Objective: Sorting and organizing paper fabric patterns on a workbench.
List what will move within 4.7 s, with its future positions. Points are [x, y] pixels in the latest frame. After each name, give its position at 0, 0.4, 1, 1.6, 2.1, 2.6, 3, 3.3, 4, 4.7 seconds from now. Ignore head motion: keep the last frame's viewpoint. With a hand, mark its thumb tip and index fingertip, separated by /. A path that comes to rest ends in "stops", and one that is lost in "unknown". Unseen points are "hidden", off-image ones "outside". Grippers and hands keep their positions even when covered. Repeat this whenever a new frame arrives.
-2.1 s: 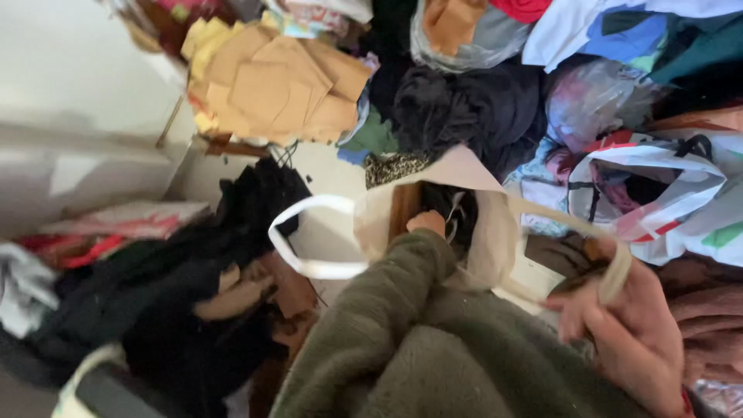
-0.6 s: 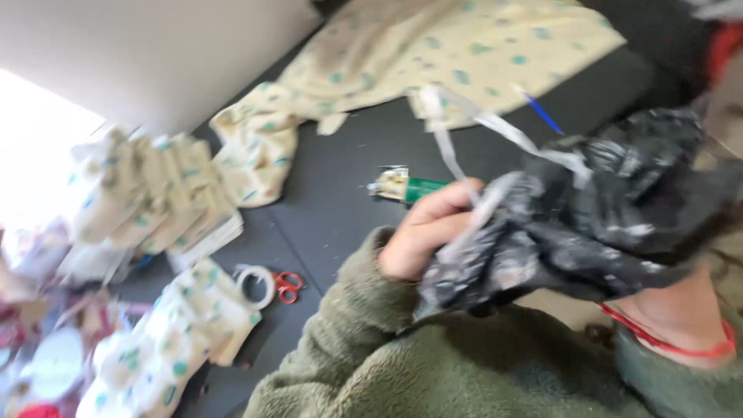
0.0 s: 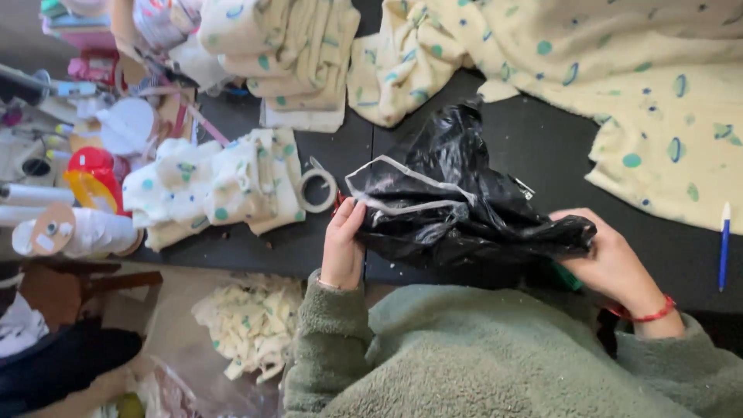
black plastic drawstring bag: [453, 203] [448, 183] [423, 179] [425, 186] [439, 196] [444, 165] [450, 159] [429, 172] [421, 171] [430, 189]
left hand: [359, 209]/[365, 196] [405, 192]/[412, 193] [410, 213]/[397, 171] [381, 226]/[389, 227] [396, 229]/[411, 166] [452, 221]/[463, 221] [385, 206]/[383, 192] [389, 226]/[383, 215] [390, 223]/[380, 194] [402, 247]/[387, 248]
right hand: [558, 258]/[556, 232] [468, 221]/[458, 201] [455, 217]/[450, 159] [486, 196]/[476, 189] [447, 231]/[439, 210] [471, 196]/[455, 174] [488, 178]/[470, 155] [447, 191]/[444, 179] [446, 150]/[443, 147] [461, 166]/[458, 166]

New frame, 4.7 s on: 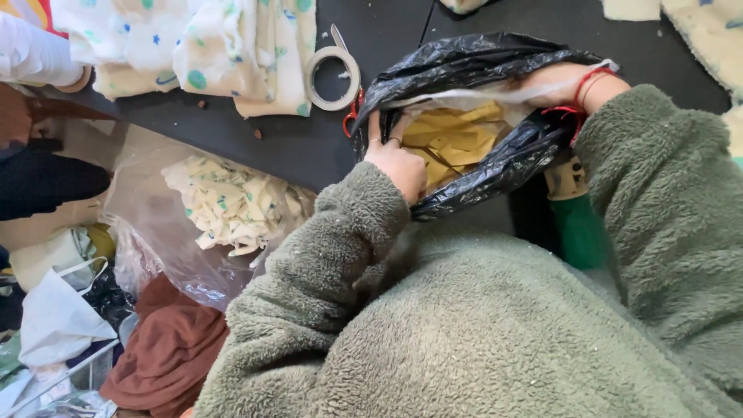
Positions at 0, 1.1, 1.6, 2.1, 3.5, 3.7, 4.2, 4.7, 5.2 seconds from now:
black plastic drawstring bag: [476, 118] [488, 106] [491, 103] [497, 105] [474, 57] [489, 36] [469, 16] outside [478, 40]
bunch of tan paper patterns: [453, 139] [453, 139] [453, 139] [462, 134] [444, 55] [461, 4] [302, 173] [485, 175] [480, 176]
left hand: [424, 192]/[405, 186] [447, 159]/[478, 94] [453, 161]/[492, 91] [436, 158]/[470, 123] [440, 40]/[430, 22] outside [297, 143]/[299, 125] [477, 200]/[484, 142] [429, 85]/[435, 30]
right hand: [520, 94]/[514, 92] [540, 92]/[523, 90] [532, 97]/[521, 89] [539, 85]/[535, 81] [515, 142]/[510, 128] [495, 121]/[487, 114] [504, 117]/[495, 83] [514, 117]/[493, 93] [484, 153]/[471, 153]

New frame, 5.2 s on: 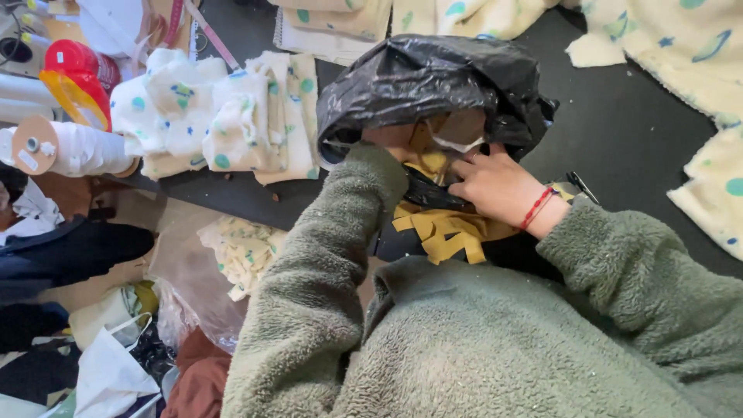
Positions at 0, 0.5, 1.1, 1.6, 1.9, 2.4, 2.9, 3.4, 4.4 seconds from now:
black plastic drawstring bag: [435, 110] [434, 103] [432, 97] [427, 104] [455, 71] [448, 116] stops
green electric fabric cutter: [546, 257] [546, 257] [546, 257] [546, 257] [546, 257] [559, 231] [690, 270] [699, 271] [699, 271]
creased tan paper strip with curved end: hidden hidden hidden [516, 108] [524, 206] [472, 207] [480, 198] [527, 231] [552, 222]
left hand: [416, 138]/[415, 92] [401, 116]/[395, 91] [396, 123]/[394, 109] [418, 212]/[434, 179] [452, 107]/[454, 65] [490, 220]/[476, 208] [472, 212]/[469, 207] [501, 242]/[507, 232] [485, 227]/[475, 219]
right hand: [470, 195]/[459, 195] [492, 188]/[470, 178] [453, 149]/[459, 143] [548, 100]/[552, 94] [542, 205]/[552, 188] [553, 263]/[590, 224] [662, 296]/[722, 277] [544, 240]/[551, 201] [635, 207]/[625, 219]

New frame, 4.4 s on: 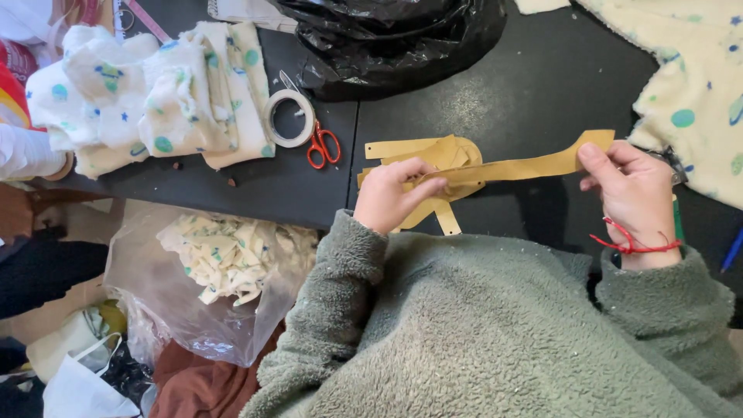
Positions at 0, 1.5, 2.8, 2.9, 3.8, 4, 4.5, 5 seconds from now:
black plastic drawstring bag: [397, 42] [397, 42] [397, 42] [397, 42] [397, 42] [397, 42] outside outside
bunch of tan paper patterns: [430, 172] [431, 172] [440, 185] [441, 181] stops
creased tan paper strip with curved end: [511, 170] [474, 67] stops
J-shaped tan paper strip: hidden [465, 168] [532, 111] [530, 109] [519, 96] stops
long tan paper strip: hidden hidden hidden hidden hidden hidden [373, 27] [410, 29]
left hand: [446, 183]/[436, 178] [420, 179]/[416, 176] [433, 217]/[459, 199] [430, 209]/[450, 189] [416, 106]/[409, 63] [405, 56]/outside [399, 137]/[375, 120] [380, 106]/[351, 105]
right hand: [590, 148]/[581, 162] [473, 199]/[477, 178] [573, 140]/[590, 116] [573, 136]/[585, 123] [509, 125]/[509, 116] outside [386, 44]/[362, 5] [486, 18]/[489, 15]

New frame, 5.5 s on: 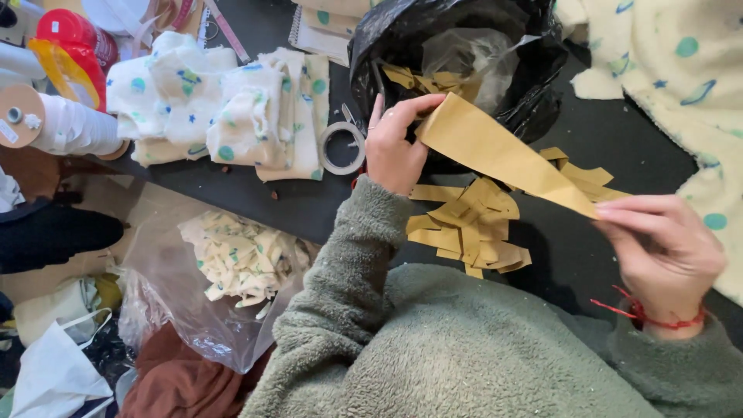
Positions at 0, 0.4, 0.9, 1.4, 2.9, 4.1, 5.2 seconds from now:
black plastic drawstring bag: [459, 70] [459, 70] [462, 81] [448, 92] [457, 120] stops
long tan paper strip: [505, 154] [542, 238] [524, 199] [524, 199] [524, 199] hidden hidden
wide folded tan paper strip: hidden hidden hidden [503, 83] [577, 238] [530, 211] hidden
narrow tan paper strip with hole: hidden hidden hidden hidden [420, 110] [420, 110] [532, 169]
left hand: [435, 122]/[437, 98] [528, 193]/[555, 177] [446, 174]/[442, 166] [428, 167]/[422, 159] [490, 246]/[509, 205] [467, 169]/[468, 148] [557, 258]/[536, 214]
right hand: [599, 217]/[610, 209] [596, 253]/[660, 167] [547, 155]/[549, 146] [535, 79]/[545, 77] [656, 237]/[652, 252] [524, 236]/[526, 209] [562, 235]/[571, 194]

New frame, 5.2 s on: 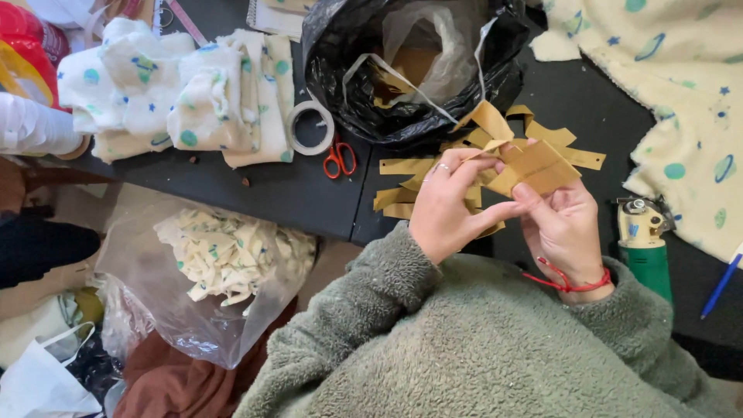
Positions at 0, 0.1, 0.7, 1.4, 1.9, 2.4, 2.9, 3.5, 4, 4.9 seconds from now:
wide labeled tan paper strip: [534, 170] [549, 168] [533, 178] [518, 186] [514, 189] [514, 190] [514, 189] [495, 218] [491, 230] [497, 217]
narrow tan paper strip with hole: [485, 122] [488, 131] [472, 143] [451, 146] [450, 148] [450, 149] [450, 148] [440, 148] [441, 146] [425, 148]
left hand: [516, 208]/[493, 167] [512, 206]/[491, 185] [463, 200]/[459, 194] [438, 202]/[432, 196] [438, 205]/[429, 199] [439, 207]/[430, 200] [438, 207]/[429, 200] [423, 209]/[414, 203] [423, 209]/[415, 201] [412, 205]/[404, 195]
right hand: [523, 189]/[529, 148] [536, 186]/[549, 140] [629, 172]/[627, 150] [613, 166]/[641, 144] [611, 166]/[638, 145] [612, 168]/[639, 148] [612, 165]/[639, 144] [579, 228]/[565, 205] [573, 242]/[570, 228] [603, 232]/[596, 221]

